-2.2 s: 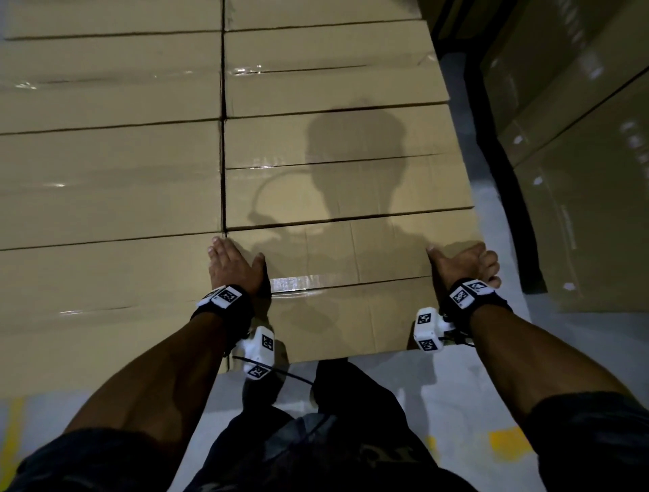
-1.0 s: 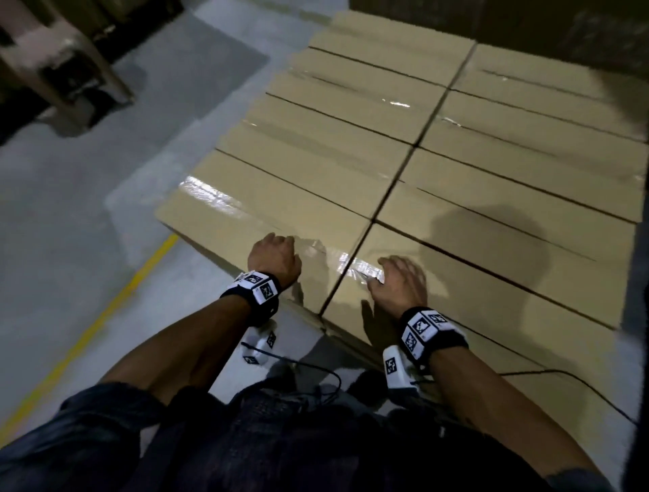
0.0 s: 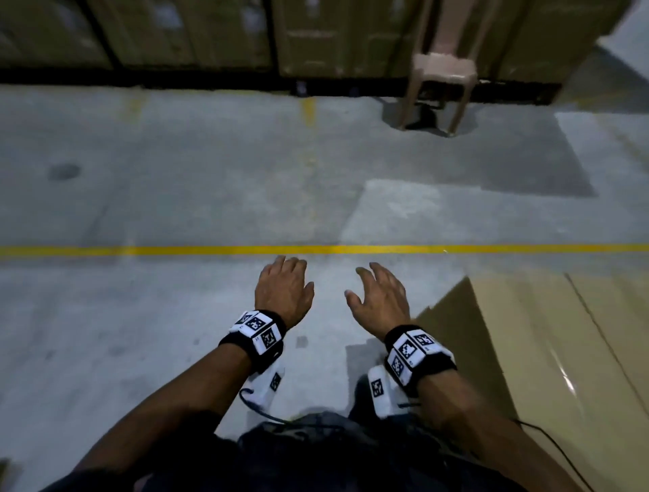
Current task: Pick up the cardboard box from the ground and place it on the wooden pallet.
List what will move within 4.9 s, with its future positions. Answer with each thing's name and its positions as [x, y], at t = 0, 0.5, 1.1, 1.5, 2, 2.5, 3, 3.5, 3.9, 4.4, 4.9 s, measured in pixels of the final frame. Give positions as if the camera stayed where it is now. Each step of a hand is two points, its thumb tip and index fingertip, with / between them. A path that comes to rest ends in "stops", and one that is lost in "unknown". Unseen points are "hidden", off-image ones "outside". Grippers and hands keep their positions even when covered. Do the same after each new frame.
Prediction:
left hand: [312, 287]/[302, 269] [172, 241]/[145, 248] [14, 342]/outside outside outside outside outside outside outside outside outside
right hand: [350, 291]/[362, 268] [215, 228]/[207, 209] [68, 289]/[42, 277] outside outside outside outside outside outside outside outside

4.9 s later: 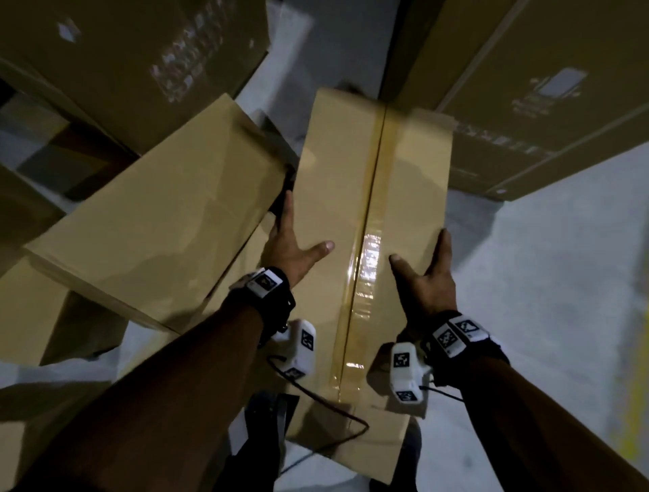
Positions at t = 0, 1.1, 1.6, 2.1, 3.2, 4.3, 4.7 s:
cardboard box with brown tape: [365, 269] [364, 304] [374, 363] hidden hidden hidden hidden
left hand: [331, 244]/[284, 194] [339, 305]/[299, 244] outside/[159, 381] unknown
right hand: [397, 254]/[447, 229] [397, 322]/[455, 285] outside/[635, 418] unknown

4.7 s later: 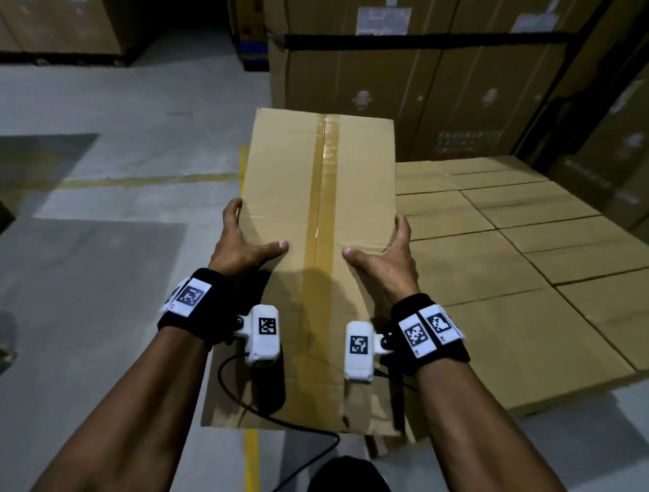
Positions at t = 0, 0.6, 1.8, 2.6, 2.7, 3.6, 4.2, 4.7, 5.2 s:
cardboard box with brown tape: [317, 262] [322, 156] [396, 128] [452, 130] [456, 133] [445, 112] [435, 112] [448, 109] [460, 106]
left hand: [283, 244]/[240, 200] [307, 136]/[290, 113] [398, 107]/[403, 101] [455, 109]/[458, 105] [461, 110]/[462, 106] [429, 115]/[430, 117] [412, 125]/[428, 119] [425, 121]/[439, 114] [420, 128]/[435, 117]
right hand: [346, 251]/[404, 214] [335, 140]/[377, 130] [409, 116]/[445, 121] [471, 120]/[503, 127] [476, 124]/[508, 129] [435, 123]/[449, 126] [416, 129]/[433, 123] [430, 126]/[446, 121] [443, 128]/[459, 123]

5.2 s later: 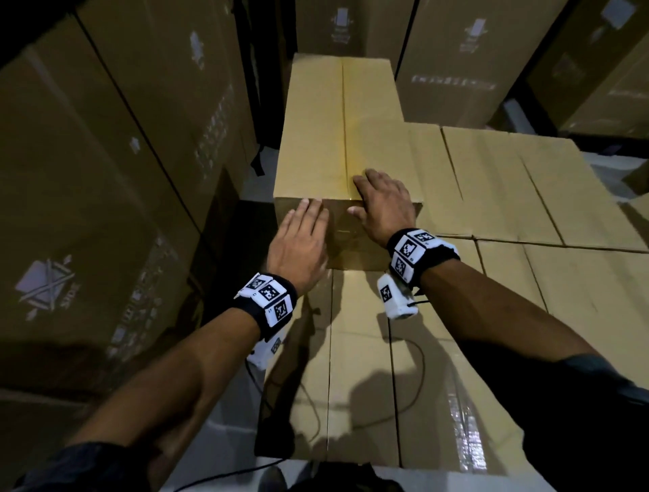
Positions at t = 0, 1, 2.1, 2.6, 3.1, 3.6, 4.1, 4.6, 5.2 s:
cardboard box with brown tape: [345, 152] [341, 151] [335, 125] [336, 121] [337, 122] [341, 122] [339, 122] [340, 121] [338, 138]
left hand: [329, 247]/[324, 205] [323, 314]/[310, 290] [322, 271]/[310, 251] [322, 272]/[311, 251] [322, 272]/[310, 252] [323, 272]/[312, 252] [323, 271]/[311, 252] [322, 260]/[312, 248] [330, 271]/[320, 252]
right hand: [351, 207]/[357, 177] [332, 188]/[342, 156] [328, 161]/[336, 132] [331, 157]/[339, 130] [331, 158]/[340, 133] [334, 159]/[340, 136] [335, 159]/[341, 135] [338, 168]/[340, 135] [400, 277]/[408, 257]

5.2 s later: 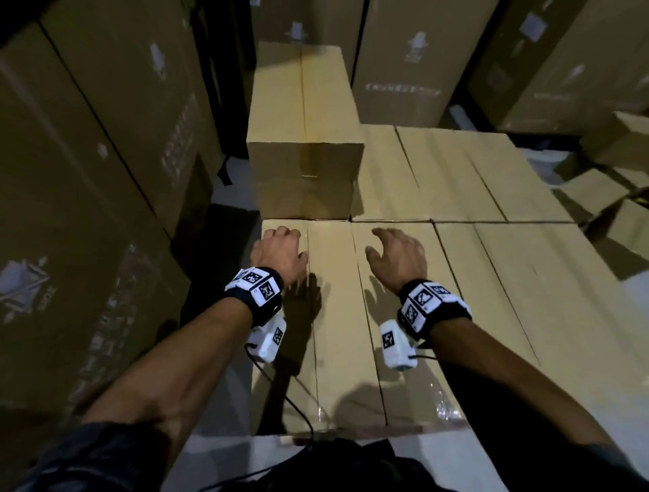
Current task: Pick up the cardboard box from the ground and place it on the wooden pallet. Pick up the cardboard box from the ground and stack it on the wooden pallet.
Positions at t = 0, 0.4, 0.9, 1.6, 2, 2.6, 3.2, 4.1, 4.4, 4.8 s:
left hand: [306, 250]/[295, 236] [336, 309]/[329, 285] [552, 448]/[540, 404] outside outside outside outside outside outside outside
right hand: [369, 250]/[375, 233] [396, 335]/[412, 312] outside/[632, 476] outside outside outside outside outside outside outside

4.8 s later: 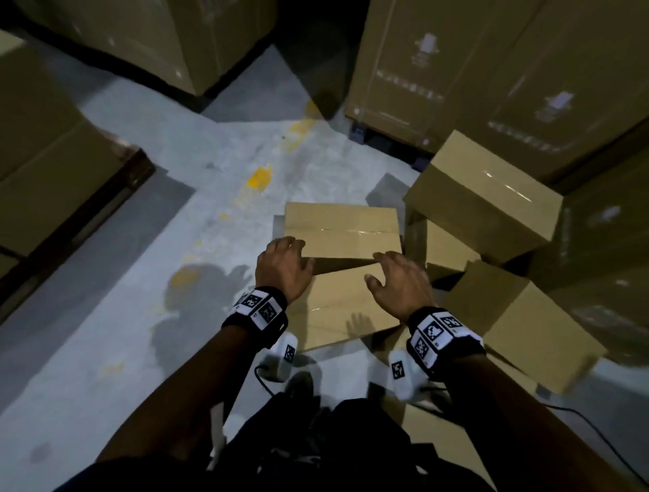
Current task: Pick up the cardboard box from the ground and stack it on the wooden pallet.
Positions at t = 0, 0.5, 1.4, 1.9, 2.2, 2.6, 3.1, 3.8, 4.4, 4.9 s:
cardboard box with clear tape: [340, 306] [340, 306] [305, 316] [273, 307] [251, 325] [246, 338] [248, 339] [125, 386] outside outside
left hand: [311, 259]/[300, 247] [281, 283]/[264, 283] [324, 320]/[304, 351] [282, 321]/[260, 341] [250, 339]/[223, 355] [245, 354]/[217, 366] [245, 358]/[215, 371] [118, 442]/outside outside unknown
right hand: [368, 275]/[376, 255] [335, 253]/[330, 239] [320, 296]/[302, 271] [284, 294]/[269, 269] [262, 312]/[247, 285] [260, 325]/[245, 300] [263, 329]/[247, 299] [161, 369]/[126, 304] outside outside

